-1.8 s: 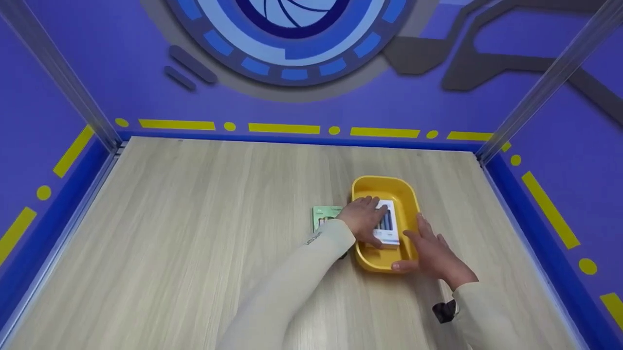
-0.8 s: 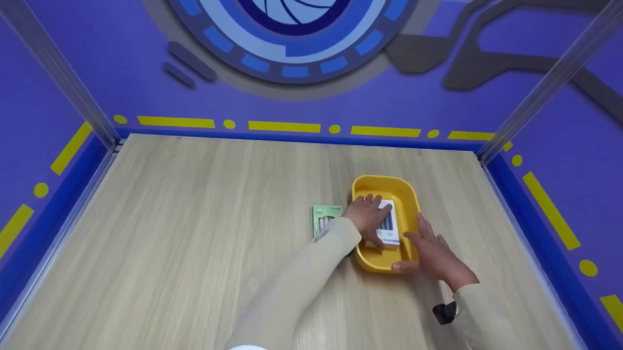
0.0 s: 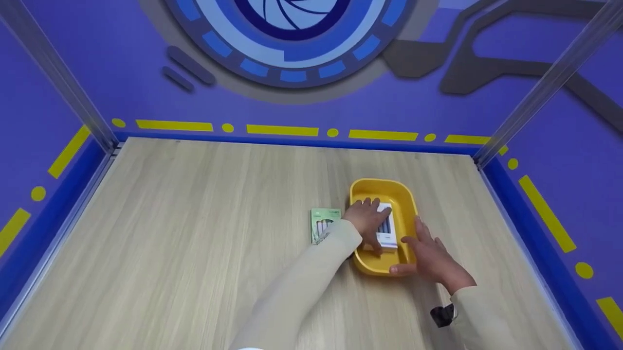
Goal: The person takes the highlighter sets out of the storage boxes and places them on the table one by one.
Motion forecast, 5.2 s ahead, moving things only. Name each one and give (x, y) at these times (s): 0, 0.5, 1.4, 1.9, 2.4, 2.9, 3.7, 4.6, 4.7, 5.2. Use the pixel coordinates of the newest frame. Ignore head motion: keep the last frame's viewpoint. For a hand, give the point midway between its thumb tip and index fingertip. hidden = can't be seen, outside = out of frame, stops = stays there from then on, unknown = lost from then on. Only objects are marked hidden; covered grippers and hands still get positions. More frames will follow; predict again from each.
white highlighter set box: (380, 225) (380, 225) (380, 226) (381, 226) (381, 227) (378, 226) hidden (371, 223) stops

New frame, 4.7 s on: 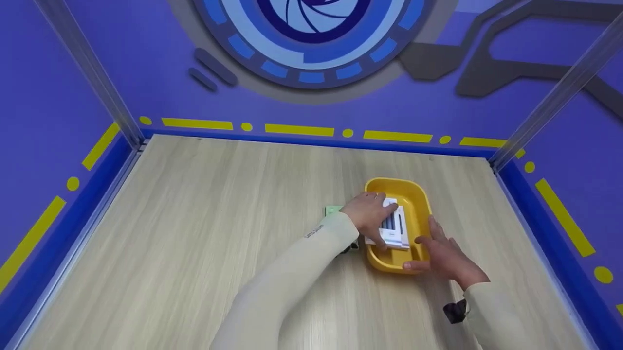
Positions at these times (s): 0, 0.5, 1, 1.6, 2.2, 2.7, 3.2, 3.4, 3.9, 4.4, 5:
white highlighter set box: (384, 220) (381, 220) (379, 220) (375, 220) (371, 221) (367, 220) (364, 220) (363, 220) (359, 221) (354, 221) (347, 222)
left hand: (395, 230) (393, 229) (391, 229) (387, 230) (384, 230) (380, 229) (378, 229) (376, 229) (371, 230) (367, 229) (358, 229)

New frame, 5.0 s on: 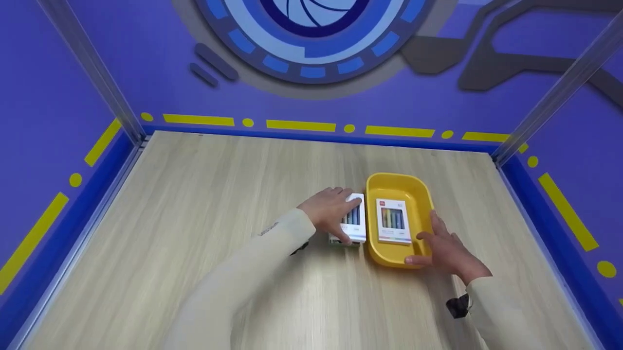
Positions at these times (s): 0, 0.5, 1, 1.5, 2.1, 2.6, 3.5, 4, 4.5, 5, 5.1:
white highlighter set box: (349, 217) (338, 217) hidden hidden hidden (309, 222) stops

